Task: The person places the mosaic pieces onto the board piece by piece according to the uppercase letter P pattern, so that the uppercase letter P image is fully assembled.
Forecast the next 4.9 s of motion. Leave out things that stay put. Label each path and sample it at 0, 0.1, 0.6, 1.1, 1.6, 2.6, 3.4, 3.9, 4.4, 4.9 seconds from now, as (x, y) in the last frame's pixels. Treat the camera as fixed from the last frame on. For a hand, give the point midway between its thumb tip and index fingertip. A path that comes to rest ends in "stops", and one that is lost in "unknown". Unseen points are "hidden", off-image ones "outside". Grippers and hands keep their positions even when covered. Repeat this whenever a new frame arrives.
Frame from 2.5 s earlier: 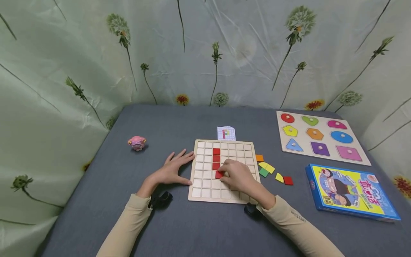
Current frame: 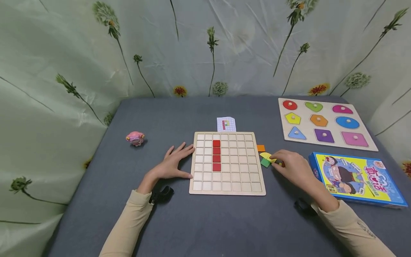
red square tile: (290, 170) (290, 170) (289, 169) (290, 170) (288, 170) (284, 168) (273, 166) (260, 166) (247, 168) (236, 171)
right hand: (271, 163) (275, 163) (286, 167) (290, 170) (287, 172) (284, 170) (272, 168) (258, 168) (245, 171) (234, 173)

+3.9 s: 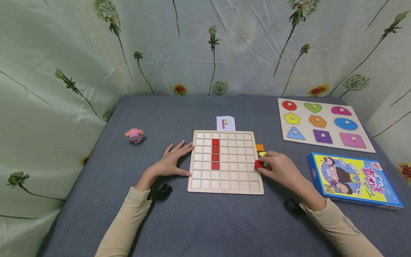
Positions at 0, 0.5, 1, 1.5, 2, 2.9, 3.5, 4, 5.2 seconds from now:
red square tile: (259, 165) (245, 167) (235, 169) (223, 171) (217, 173) stops
right hand: (257, 167) (244, 169) (232, 172) (220, 173) (214, 175) (212, 176) (212, 176) (214, 175) (251, 150)

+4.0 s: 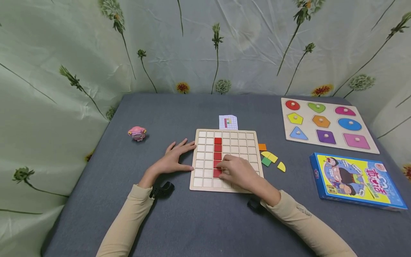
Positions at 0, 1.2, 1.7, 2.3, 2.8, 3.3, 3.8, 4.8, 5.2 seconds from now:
orange square tile: (262, 147) (262, 147) (262, 146) (261, 147) (262, 147) (262, 147) (261, 144) (248, 142) (243, 141)
right hand: (216, 173) (253, 149) (260, 147) (262, 147) (261, 147) (261, 147) (260, 145) (247, 143) (241, 141)

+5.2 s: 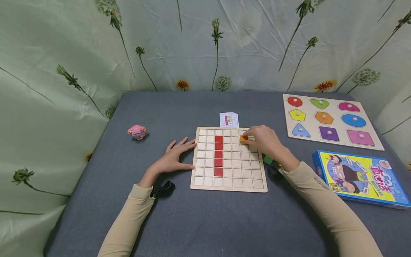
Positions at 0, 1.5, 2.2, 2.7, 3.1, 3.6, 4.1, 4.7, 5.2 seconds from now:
orange square tile: (244, 139) (228, 140) stops
right hand: (242, 140) (227, 142) (225, 141) (231, 141) (239, 141) (250, 146) (260, 151) (265, 158) (267, 162)

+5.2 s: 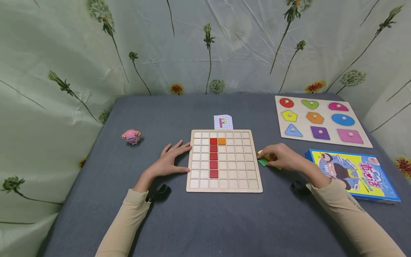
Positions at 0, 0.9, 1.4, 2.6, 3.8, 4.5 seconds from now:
green square tile: (263, 162) (263, 162) (261, 159) (239, 155) (229, 156) (225, 156)
right hand: (261, 163) (263, 163) (259, 160) (237, 157) (227, 158) (223, 158)

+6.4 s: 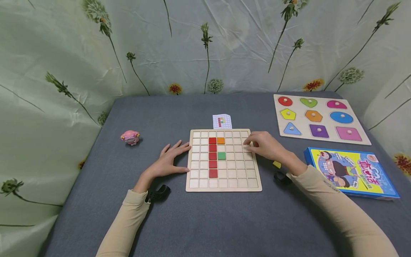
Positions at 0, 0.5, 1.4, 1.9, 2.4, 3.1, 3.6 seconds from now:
yellow quarter-circle tile: (262, 150) (262, 150) (262, 150) (257, 146) (249, 143) (236, 138) (231, 140)
right hand: (243, 148) (253, 148) (259, 151) (255, 147) (247, 145) (233, 140) (228, 141)

